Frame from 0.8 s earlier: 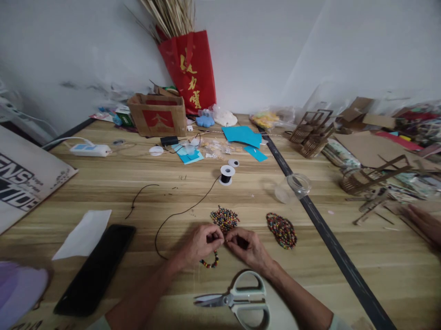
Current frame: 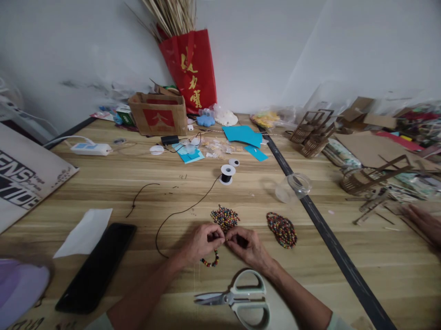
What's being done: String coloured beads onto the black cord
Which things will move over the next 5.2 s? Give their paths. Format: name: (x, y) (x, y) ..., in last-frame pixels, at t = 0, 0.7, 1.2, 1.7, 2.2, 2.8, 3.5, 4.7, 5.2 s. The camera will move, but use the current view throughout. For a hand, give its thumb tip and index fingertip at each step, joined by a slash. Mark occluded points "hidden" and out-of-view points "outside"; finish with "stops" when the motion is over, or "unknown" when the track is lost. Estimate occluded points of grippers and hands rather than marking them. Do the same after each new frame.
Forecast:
right hand: (226, 242)/(226, 244) (228, 242)/(227, 244) (227, 242)/(227, 244) (227, 243)/(227, 244) (226, 243)/(227, 245) (226, 242)/(227, 245) (226, 241)/(227, 244) (228, 241)/(228, 246) (235, 231)/(235, 235)

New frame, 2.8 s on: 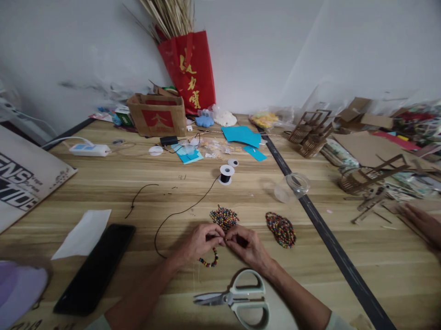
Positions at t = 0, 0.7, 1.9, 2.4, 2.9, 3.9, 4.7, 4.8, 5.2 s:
right hand: (225, 242)/(226, 245) (226, 241)/(226, 244) (227, 241)/(227, 246) (234, 231)/(234, 235) (231, 234)/(225, 234) (229, 240)/(228, 241) stops

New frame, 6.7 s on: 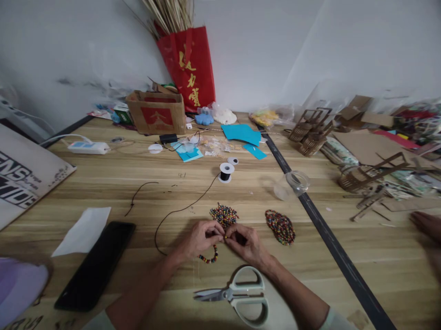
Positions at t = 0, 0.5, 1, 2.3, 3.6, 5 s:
right hand: (224, 239)/(226, 240) (227, 236)/(227, 240) (230, 235)/(229, 239) (245, 216)/(245, 220) (238, 225)/(234, 225) (228, 237)/(227, 239)

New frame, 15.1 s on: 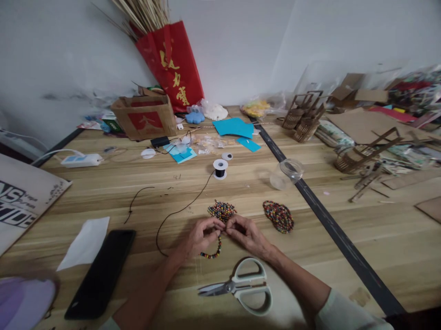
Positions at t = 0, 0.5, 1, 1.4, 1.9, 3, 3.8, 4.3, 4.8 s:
right hand: (227, 230)/(229, 234) (225, 233)/(228, 236) (225, 233)/(226, 236) (232, 223)/(231, 223) (240, 213)/(237, 214) (229, 233)/(227, 235) stops

